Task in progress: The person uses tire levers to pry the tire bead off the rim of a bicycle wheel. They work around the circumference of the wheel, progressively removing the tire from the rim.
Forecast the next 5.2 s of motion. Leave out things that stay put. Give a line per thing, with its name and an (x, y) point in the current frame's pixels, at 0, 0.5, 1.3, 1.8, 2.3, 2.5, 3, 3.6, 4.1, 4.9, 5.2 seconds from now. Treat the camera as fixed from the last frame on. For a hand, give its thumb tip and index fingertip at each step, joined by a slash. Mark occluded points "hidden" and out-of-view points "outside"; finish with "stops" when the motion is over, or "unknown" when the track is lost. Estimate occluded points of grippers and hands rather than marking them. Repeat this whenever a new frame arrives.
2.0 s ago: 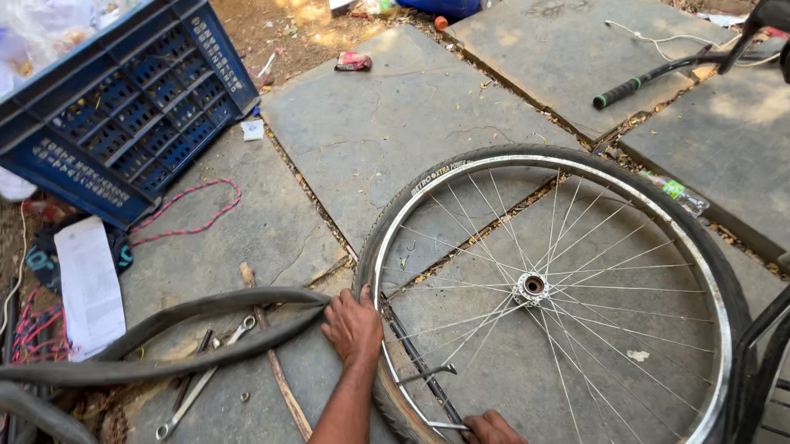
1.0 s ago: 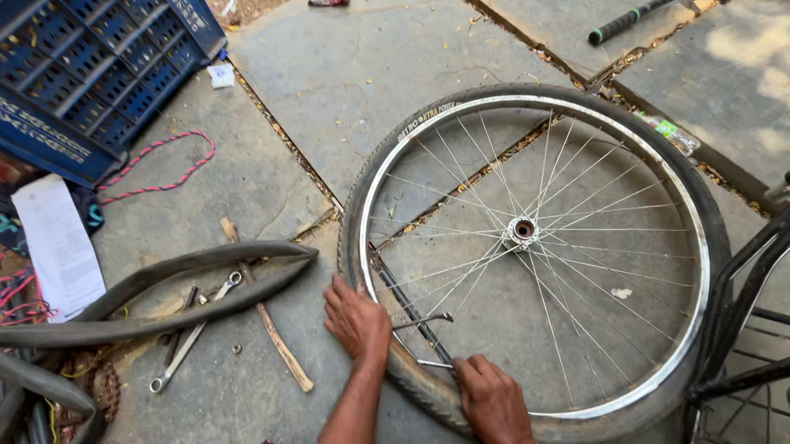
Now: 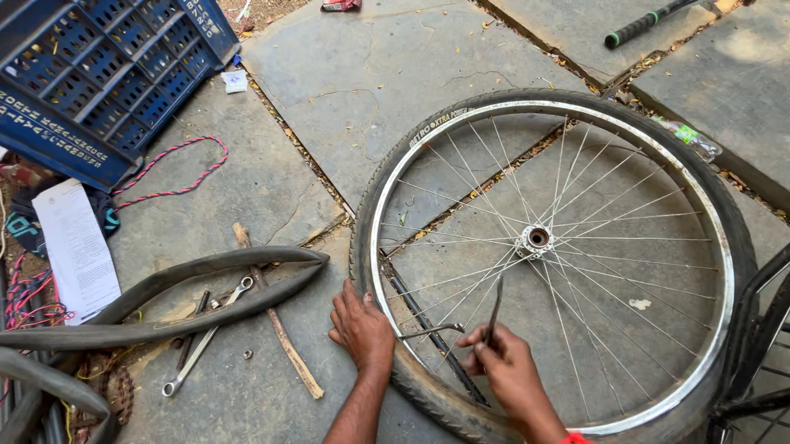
bicycle wheel with tire: (549, 261) (538, 264) (540, 263) (532, 268) (527, 264) (534, 269) (535, 266) (526, 258) (530, 262) (526, 261) (531, 268)
metal tire lever with flat tip: (495, 314) (446, 305) (401, 368) (516, 379) (508, 352) (503, 361) (442, 375) (444, 350) (441, 440) (417, 440) outside
metal tire lever with hooked end: (432, 329) (424, 338) (407, 371) (542, 406) (516, 370) (504, 369) (474, 365) (489, 376) stops
left hand: (367, 297)/(346, 279) (371, 297)/(347, 281) (379, 294)/(352, 277) (375, 290)/(351, 270) (363, 264)/(340, 250) (374, 291)/(346, 277) (372, 292)/(344, 276) (372, 287)/(344, 271) (379, 286)/(350, 270) (371, 284)/(346, 270) (370, 290)/(344, 275)
right hand: (477, 338)/(471, 336) (440, 320)/(447, 327) (394, 387)/(394, 389) (530, 424)/(527, 439) (525, 383)/(531, 386) (524, 390)/(530, 381) (464, 386)/(457, 382) (446, 354)/(444, 361) (439, 419)/(427, 433) outside outside

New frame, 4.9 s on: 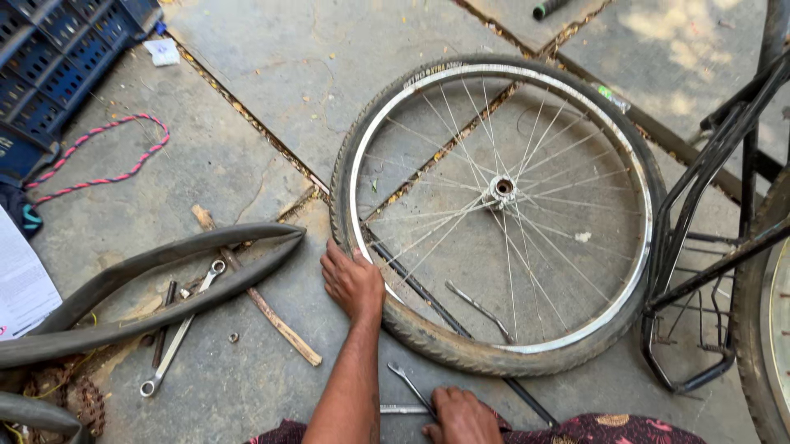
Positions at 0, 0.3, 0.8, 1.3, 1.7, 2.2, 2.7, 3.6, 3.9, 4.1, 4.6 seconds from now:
metal tire lever with flat tip: (413, 388) (417, 400) (430, 307) (426, 296) (420, 285) (412, 304) (403, 336) (424, 394) (492, 364) (471, 344) (450, 325)
left hand: (357, 251)/(329, 241) (357, 257)/(328, 246) (357, 253)/(329, 242) (358, 253)/(331, 240) (359, 252)/(329, 240) (360, 256)/(331, 243) (365, 257)/(338, 245) (365, 271)/(338, 260) stops
right hand: (433, 435)/(442, 403) (442, 412)/(443, 396) (445, 321)/(440, 314) (440, 296)/(442, 301) (430, 279)/(422, 289) (423, 308)/(427, 311) (404, 346)/(395, 359) (434, 411)/(435, 395) (507, 372)/(501, 359) (500, 347)/(489, 348) (463, 312)/(465, 315)

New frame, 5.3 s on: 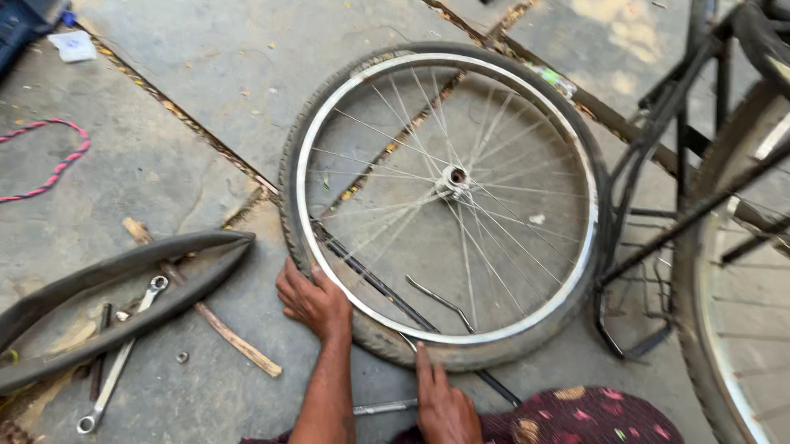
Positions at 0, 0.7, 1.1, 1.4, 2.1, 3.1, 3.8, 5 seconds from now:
bicycle wheel with tire: (446, 203) (434, 220) (451, 207) (405, 218) (350, 215) (361, 173) (358, 182) (326, 176)
metal tire lever with flat tip: (413, 348) (531, 337) (582, 299) (553, 291) (533, 268) (481, 296) (510, 305) (440, 316)
left hand: (316, 270)/(286, 261) (309, 264)/(273, 227) (315, 233)/(281, 199) (274, 256)/(227, 214) (424, 359)/(423, 306) (376, 319)/(377, 285) (484, 393)/(477, 367) (345, 336)/(342, 305)
right hand: (434, 400)/(425, 346) (522, 344)/(518, 320) (553, 301)/(578, 303) (520, 303)/(542, 295) (512, 281)/(513, 275) (498, 320)/(504, 319) (515, 330)/(514, 331) (456, 333)/(454, 315)

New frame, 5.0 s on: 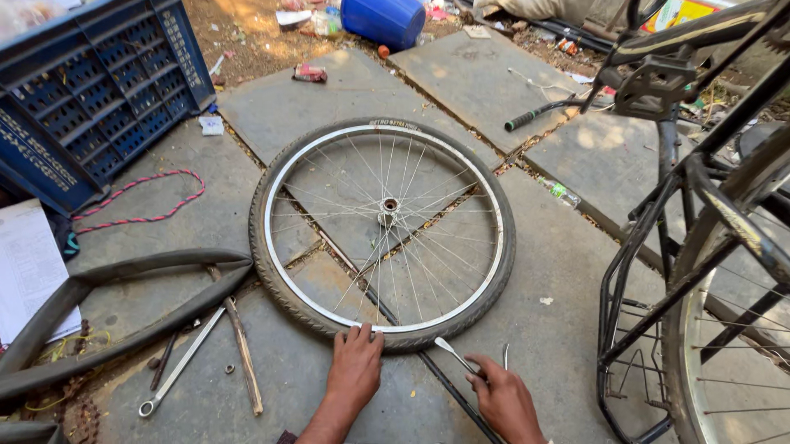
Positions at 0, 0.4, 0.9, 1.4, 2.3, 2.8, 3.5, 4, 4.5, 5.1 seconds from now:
metal tire lever with flat tip: (459, 359) (431, 343) (421, 344) (424, 334) (420, 343) (420, 333) (430, 333) (428, 345) (435, 341) (441, 347)
left hand: (376, 364)/(378, 336) (378, 363)/(381, 342) (381, 379)/(377, 341) (384, 378)/(378, 343) (390, 383)/(378, 348) (389, 385)/(378, 356) (393, 356)/(387, 356) stops
right hand: (472, 376)/(472, 361) (447, 359)/(440, 348) (436, 361)/(435, 362) (445, 324)/(437, 326) (437, 359)/(432, 353) (436, 329)/(436, 332) (443, 330)/(436, 328) (445, 359)/(436, 349) (448, 346)/(437, 340) (461, 358)/(451, 348)

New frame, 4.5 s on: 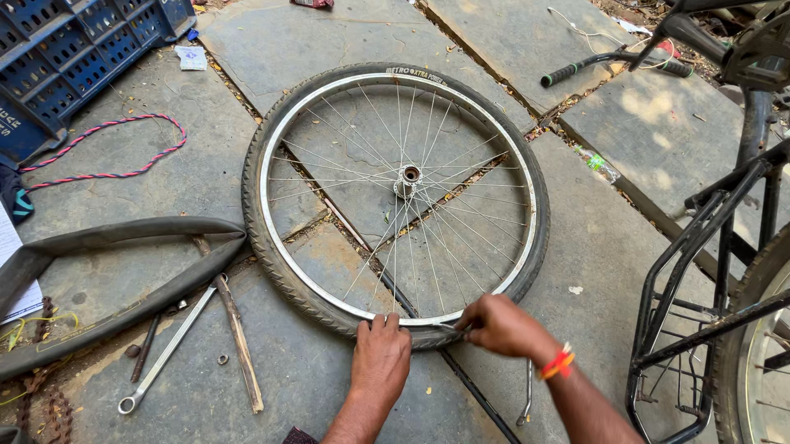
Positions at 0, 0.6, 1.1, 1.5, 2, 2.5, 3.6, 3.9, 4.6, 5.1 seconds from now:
metal tire lever with flat tip: (454, 329) (458, 333) (446, 332) (453, 321) (459, 314) (437, 289) (349, 260) (354, 262) (334, 260) (347, 272)
metal tire lever with hooked end: (528, 390) (528, 390) (528, 390) (528, 390) (528, 390) (528, 390) (528, 390) (521, 370) (530, 374) (419, 372)
left hand: (400, 344)/(397, 346) (403, 345)/(400, 345) (394, 342)/(398, 343) (398, 350)/(393, 304) (399, 350)/(398, 314) (399, 343)/(402, 314) (352, 282)/(354, 281) (353, 282)/(355, 285) (344, 277)/(347, 281) (354, 294)/(354, 290)
right hand: (470, 336)/(457, 328) (480, 348)/(469, 335) (466, 344)/(455, 338) (467, 326)/(453, 322) (468, 318)/(457, 317) (437, 281)/(437, 276) (404, 246)/(408, 229) (518, 353)/(528, 347) (523, 375)/(538, 364) (419, 370)/(410, 377)

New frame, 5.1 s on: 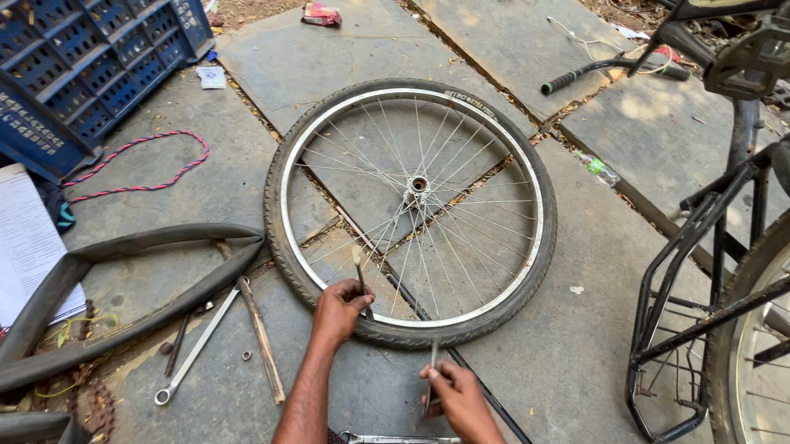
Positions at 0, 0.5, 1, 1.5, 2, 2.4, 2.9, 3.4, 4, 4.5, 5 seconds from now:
metal tire lever with flat tip: (362, 279) (357, 294) (354, 294) (354, 291) (357, 294) (359, 299) (360, 300) (357, 295) (355, 294) (361, 302) (375, 294)
metal tire lever with hooked end: (432, 368) (425, 361) (412, 346) (407, 332) (395, 325) (400, 338) (406, 325) (407, 338) (412, 338) (410, 325) (411, 312)
left hand: (369, 300)/(369, 296) (370, 303)/(367, 298) (366, 302)/(367, 302) (366, 299)/(365, 300) (369, 300)/(368, 301) (369, 301)/(368, 302) (369, 302)/(368, 302) (368, 302)/(367, 302) (367, 302)/(368, 303) (369, 303)/(368, 303) (385, 302)/(385, 302)
right hand: (432, 372)/(423, 379) (430, 379)/(425, 357) (430, 369)/(422, 367) (422, 313)/(418, 310) (402, 318)/(407, 305) (416, 348)/(416, 344) (415, 321)/(416, 314) (418, 343)/(421, 337) (431, 338)/(428, 339) (425, 313)/(431, 314) (418, 295)/(427, 297)

